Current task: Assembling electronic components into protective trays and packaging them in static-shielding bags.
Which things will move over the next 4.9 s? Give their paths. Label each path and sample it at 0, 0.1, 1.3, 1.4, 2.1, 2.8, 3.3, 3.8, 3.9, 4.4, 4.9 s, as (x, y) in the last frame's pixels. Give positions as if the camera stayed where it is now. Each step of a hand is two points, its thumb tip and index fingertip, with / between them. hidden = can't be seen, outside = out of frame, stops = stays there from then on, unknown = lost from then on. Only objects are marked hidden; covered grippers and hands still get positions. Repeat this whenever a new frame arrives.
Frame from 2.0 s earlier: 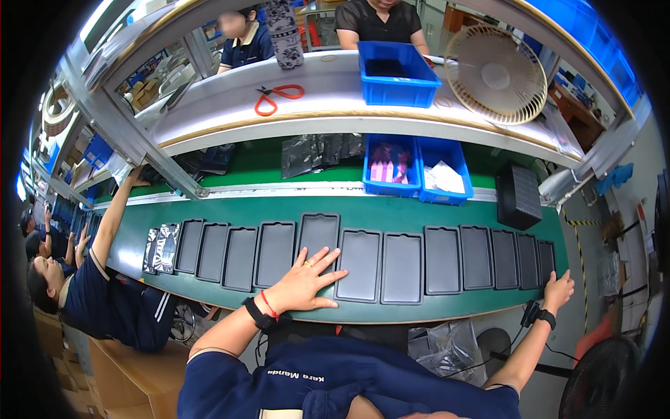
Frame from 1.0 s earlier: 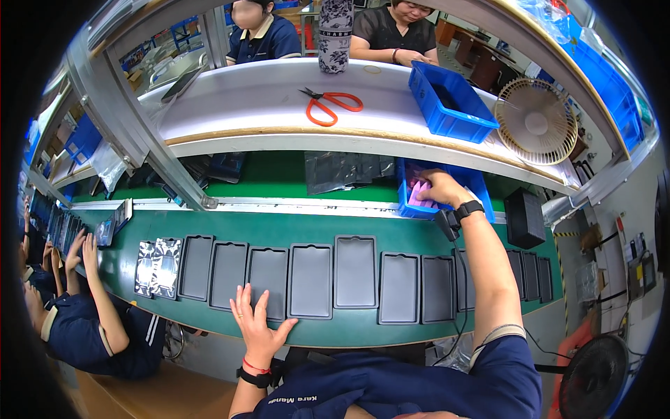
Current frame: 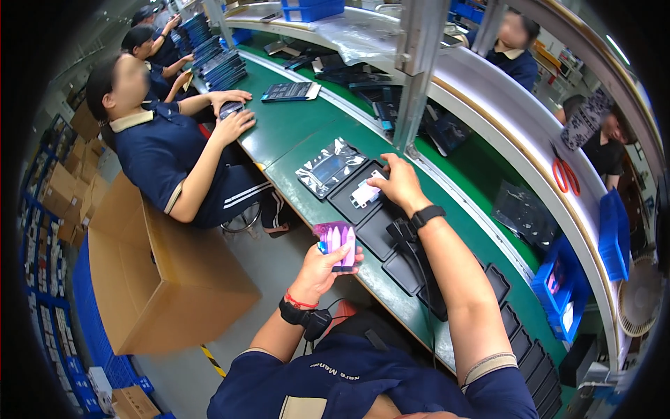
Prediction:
stack of pink adhesive strips: (337, 244) (337, 241) (402, 257) (402, 258) (462, 287) (505, 322) (525, 338) (538, 356) stops
pink adhesive strip sheet: hidden hidden hidden (433, 279) (442, 281) (452, 284) stops
left hand: (347, 246)/(351, 239) (350, 244)/(352, 236) (410, 271)/(411, 256) (406, 265)/(410, 253) (462, 304)/(467, 288) (500, 332)/(503, 326) (517, 348)/(519, 343) (528, 365)/(532, 358) (527, 371)/(533, 363) (530, 369)/(533, 362) (529, 366)/(534, 356)
right hand: (370, 178)/(383, 161) (360, 192)/(374, 174) (418, 268)/(426, 258) (439, 271)/(446, 264) (476, 299)/(488, 297) (507, 348)/(511, 350) (532, 361)/(537, 365) (540, 375)/(545, 377) (528, 368)/(530, 369) (534, 370)/(536, 373) (545, 379)/(548, 381)

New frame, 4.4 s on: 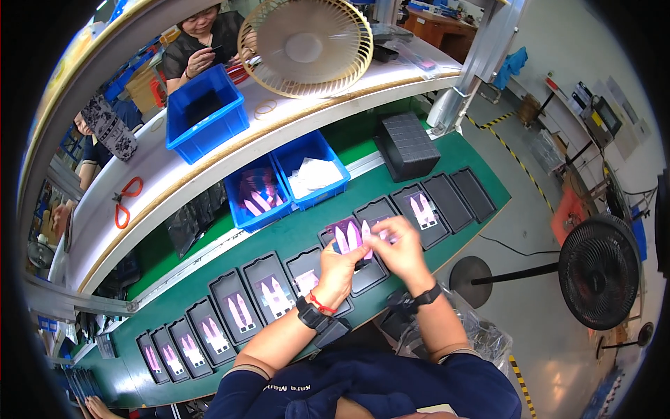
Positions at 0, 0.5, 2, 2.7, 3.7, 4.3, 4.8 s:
stack of pink adhesive strips: (347, 237) (342, 237) (251, 201) stops
stack of white paper cards: (314, 177) (314, 177) (298, 159) (199, 332) (173, 382) (173, 381) (183, 364)
left hand: (365, 244)/(360, 235) (358, 246)/(351, 233) (305, 169)/(302, 160) (202, 335)/(199, 323) (172, 383)/(166, 378) (173, 383)/(168, 378) (184, 367)/(180, 360)
right hand: (369, 239)/(377, 232) (400, 213)/(409, 205) (390, 211)/(406, 192) (209, 318)/(201, 307) (163, 359)/(158, 354) (174, 351)/(166, 341) (189, 352)/(181, 346)

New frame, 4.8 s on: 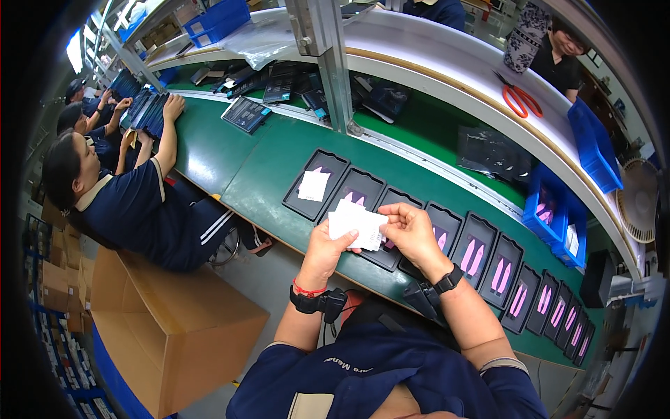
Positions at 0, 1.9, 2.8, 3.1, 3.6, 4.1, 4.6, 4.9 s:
stack of white paper cards: (355, 226) (423, 244) (486, 267) (480, 251) (504, 281) (519, 289) (530, 291) (537, 296)
left hand: (355, 231)/(354, 220) (423, 247)/(424, 236) (486, 273)/(486, 264) (482, 259)/(482, 249) (504, 287)/(506, 277) (517, 291)/(519, 285) (534, 300)/(535, 290) (537, 298)/(538, 293)
right hand: (381, 228)/(379, 215) (451, 254)/(452, 244) (498, 279)/(506, 270) (503, 280)/(510, 271) (515, 294)/(520, 294) (534, 300)/(532, 301) (536, 300)/(535, 304) (550, 312)/(547, 309)

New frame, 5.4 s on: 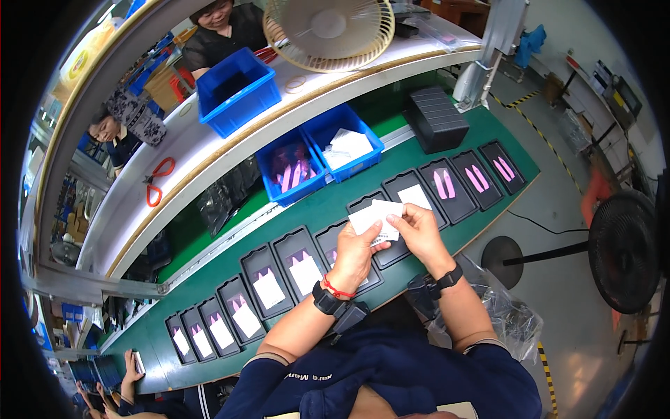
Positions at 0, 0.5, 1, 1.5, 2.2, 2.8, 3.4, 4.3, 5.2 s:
black plastic tray: (502, 168) (502, 168) (502, 168) (502, 168) (494, 165) (466, 177) (458, 194) stops
stack of white paper cards: (373, 220) (377, 219) (353, 221) (351, 187) (347, 145) stops
component in silver antistatic bag: hidden hidden hidden hidden hidden hidden (206, 210) (156, 357) (140, 364)
component in silver antistatic bag: hidden hidden hidden hidden hidden hidden (223, 191) (155, 328) (163, 350)
left hand: (376, 223)/(375, 213) (384, 220)/(382, 210) (363, 221)/(358, 212) (359, 192)/(356, 179) (438, 246)/(446, 204) (321, 259)/(322, 228) (221, 219)/(221, 199) (187, 362)/(169, 352) (209, 265)/(207, 241)
right hand: (396, 215)/(396, 209) (398, 211)/(406, 212) (481, 170)/(489, 170) (491, 160)/(486, 162) (487, 172)/(502, 162) (460, 184)/(478, 163) (250, 215)/(247, 201) (182, 329)/(170, 328) (243, 202)/(227, 185)

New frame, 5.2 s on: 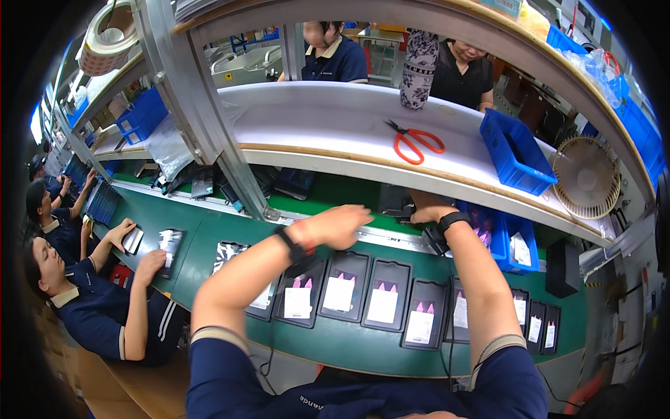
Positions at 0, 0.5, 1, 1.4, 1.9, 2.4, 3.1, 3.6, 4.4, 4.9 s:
component in silver antistatic bag: hidden hidden (264, 281) (260, 285) (269, 284) (280, 283) stops
component in silver antistatic bag: hidden hidden (396, 217) (300, 290) (317, 301) stops
component in silver antistatic bag: hidden hidden hidden hidden (414, 209) (392, 285) (392, 296) stops
component in silver antistatic bag: hidden hidden hidden hidden hidden (430, 214) (366, 233) (342, 279) (349, 291) (349, 291)
component in silver antistatic bag: hidden hidden hidden hidden hidden hidden (410, 209) (410, 203) (431, 306) (433, 311)
left hand: (348, 241)/(364, 220) (382, 201)/(393, 195) (264, 298)/(266, 277) (264, 301)/(265, 286) (373, 225)/(383, 211) (424, 234)/(428, 201) (343, 258)/(370, 240) (349, 334)/(345, 285) (386, 247)/(387, 221) (405, 230)/(415, 210)
right hand: (411, 218)/(405, 191) (405, 212)/(399, 191) (400, 220)/(390, 212) (290, 324)/(291, 290) (413, 226)/(404, 201) (377, 319)/(379, 297) (428, 206)/(422, 190) (428, 217)/(417, 193) (419, 322)/(419, 301) (433, 221)/(427, 203)

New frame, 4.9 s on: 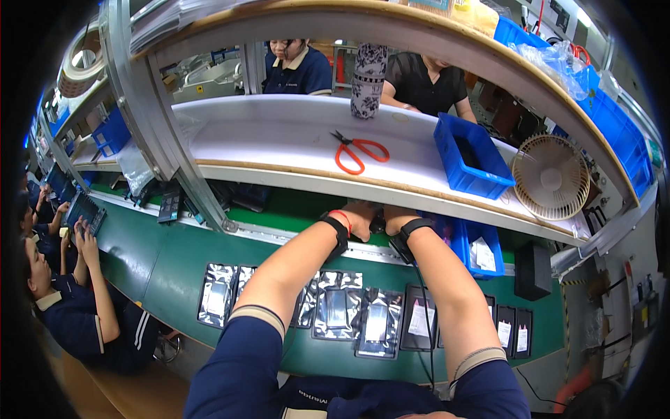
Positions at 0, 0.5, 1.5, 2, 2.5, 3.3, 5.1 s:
black plastic tray: (522, 333) (522, 333) (523, 322) (511, 327) (463, 330) hidden (471, 340)
black plastic tray: (505, 331) (505, 331) (505, 331) (487, 334) (431, 329) (435, 334) (435, 334)
component in silver antistatic bag: (378, 323) (378, 323) (378, 323) (378, 323) (378, 323) (378, 323) (214, 293)
component in silver antistatic bag: (379, 220) (386, 216) (443, 309) (443, 309) (443, 309) (443, 309) (243, 314)
component in silver antistatic bag: hidden hidden (394, 216) (397, 215) (359, 216) (358, 236) (298, 304)
left hand: (364, 238)/(376, 217) (371, 232)/(374, 217) (386, 224)/(391, 212) (387, 216)/(391, 211) (369, 198)/(366, 180) (349, 217)/(350, 214) (264, 315)/(251, 288)
right hand: (393, 228)/(387, 210) (396, 245)/(393, 236) (521, 318)/(533, 319) (508, 328)/(523, 327) (467, 327)/(487, 321) (404, 244)/(410, 231) (322, 342)/(330, 309)

